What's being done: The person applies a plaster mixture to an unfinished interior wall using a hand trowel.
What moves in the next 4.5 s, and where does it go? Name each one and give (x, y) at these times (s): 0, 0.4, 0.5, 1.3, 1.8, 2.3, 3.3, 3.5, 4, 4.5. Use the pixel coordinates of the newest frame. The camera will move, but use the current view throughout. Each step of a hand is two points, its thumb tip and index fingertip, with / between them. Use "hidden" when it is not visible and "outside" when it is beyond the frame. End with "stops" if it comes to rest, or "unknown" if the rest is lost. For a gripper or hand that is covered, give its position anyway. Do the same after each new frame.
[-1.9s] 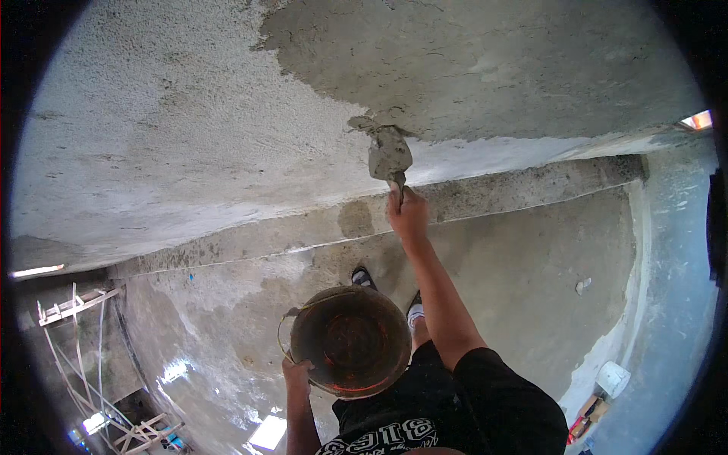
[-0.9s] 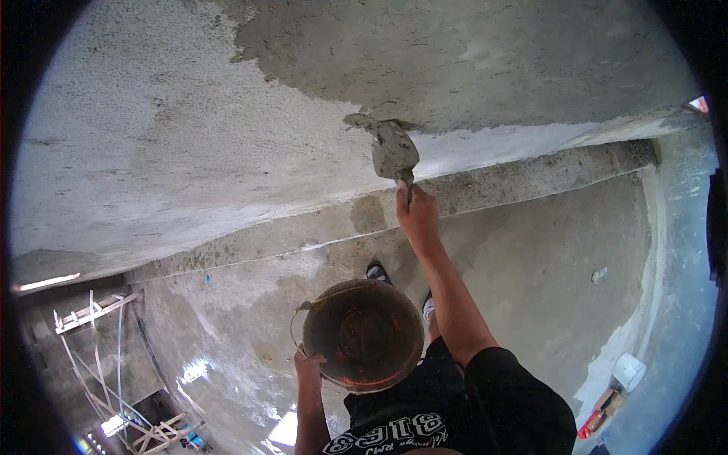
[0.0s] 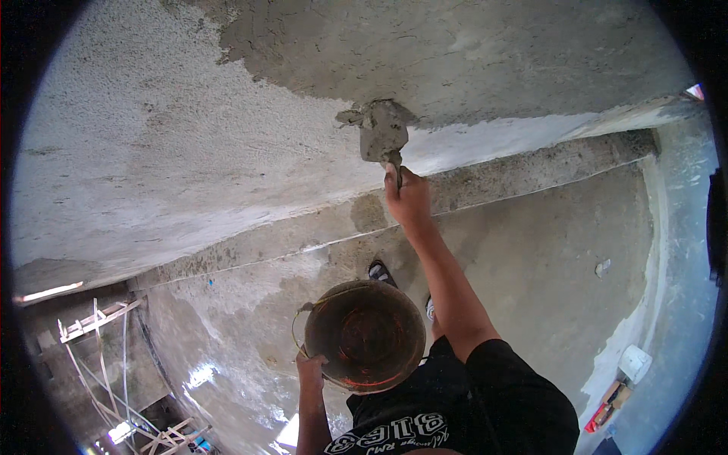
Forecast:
plaster-coated hand trowel: (384, 135) (400, 146) (393, 132) (407, 157) (399, 159) (379, 134) (383, 124) (375, 154) (387, 149) (358, 126)
right hand: (390, 168)/(395, 179) (401, 174)/(407, 182) (397, 168)/(403, 176) (410, 182)/(418, 189) (400, 186)/(407, 192) (385, 166)/(393, 170) (381, 166)/(387, 172) (382, 183)/(390, 190) (389, 180)/(396, 186) (372, 160)/(379, 164)

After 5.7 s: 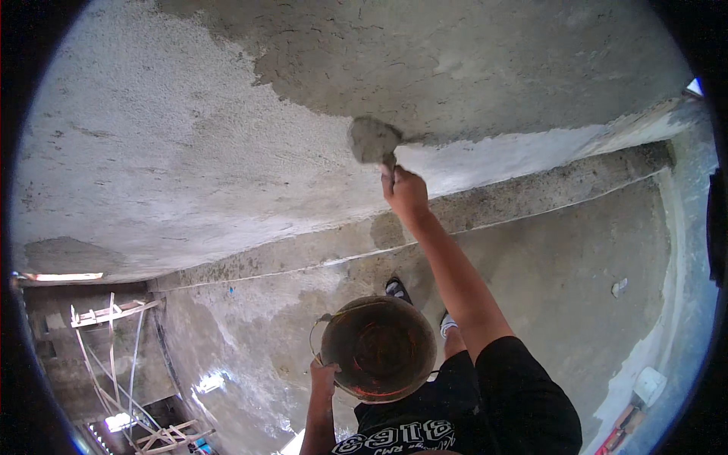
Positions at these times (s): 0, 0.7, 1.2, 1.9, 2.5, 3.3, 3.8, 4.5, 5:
plaster-coated hand trowel: (374, 142) (481, 287) (524, 360) (456, 158) (431, 149) (406, 153) (449, 167) (517, 195) (452, 129)
orange plaster-coated bucket: (379, 349) (385, 319) (440, 293) (360, 339) (362, 368) (372, 360) (388, 322) (410, 291) (402, 307)
left hand: (338, 365)/(335, 351) (341, 336)/(339, 325) (389, 299)/(385, 287) (337, 376)/(334, 369) (338, 401)/(337, 391) (339, 390)/(337, 380) (349, 346)/(343, 335) (358, 315)/(352, 297) (351, 329)/(342, 309)
right hand: (385, 175)/(394, 181) (534, 389)/(539, 375) (523, 383)/(527, 373) (476, 193)/(486, 198) (442, 181)/(454, 183) (426, 186)/(440, 187) (542, 369)/(545, 365) (527, 248)/(532, 250) (472, 167)/(484, 167)

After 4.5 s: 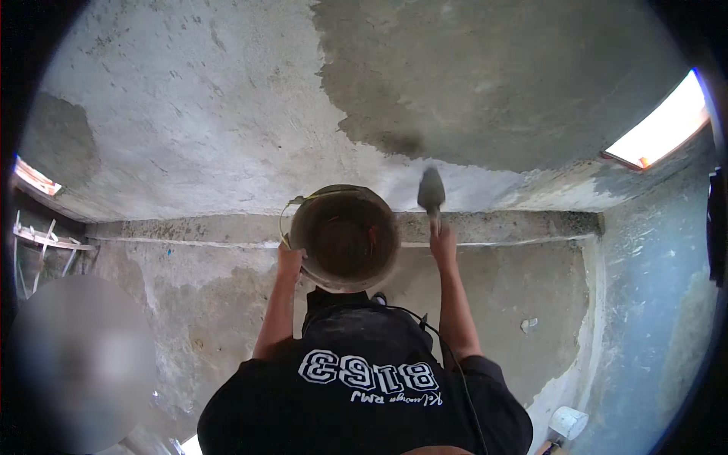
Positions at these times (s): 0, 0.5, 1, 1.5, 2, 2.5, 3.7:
plaster-coated hand trowel: (431, 192) (399, 146) (418, 206) (355, 248) (349, 267) (344, 267) (372, 231)
orange plaster-coated bucket: (345, 239) (337, 248) (337, 224) (350, 253) (353, 255) (360, 255) (337, 245)
left hand: (303, 248)/(302, 235) (296, 256)/(292, 242) (305, 240)/(301, 215) (322, 241)/(326, 219) (328, 240)/(335, 223) (342, 240)/(350, 225) (303, 228)/(308, 215)
right hand: (433, 227)/(438, 234) (405, 171)/(413, 175) (453, 224)/(455, 217) (390, 250)/(384, 244) (376, 268)/(378, 268) (361, 262)/(361, 257) (390, 258)/(397, 261)

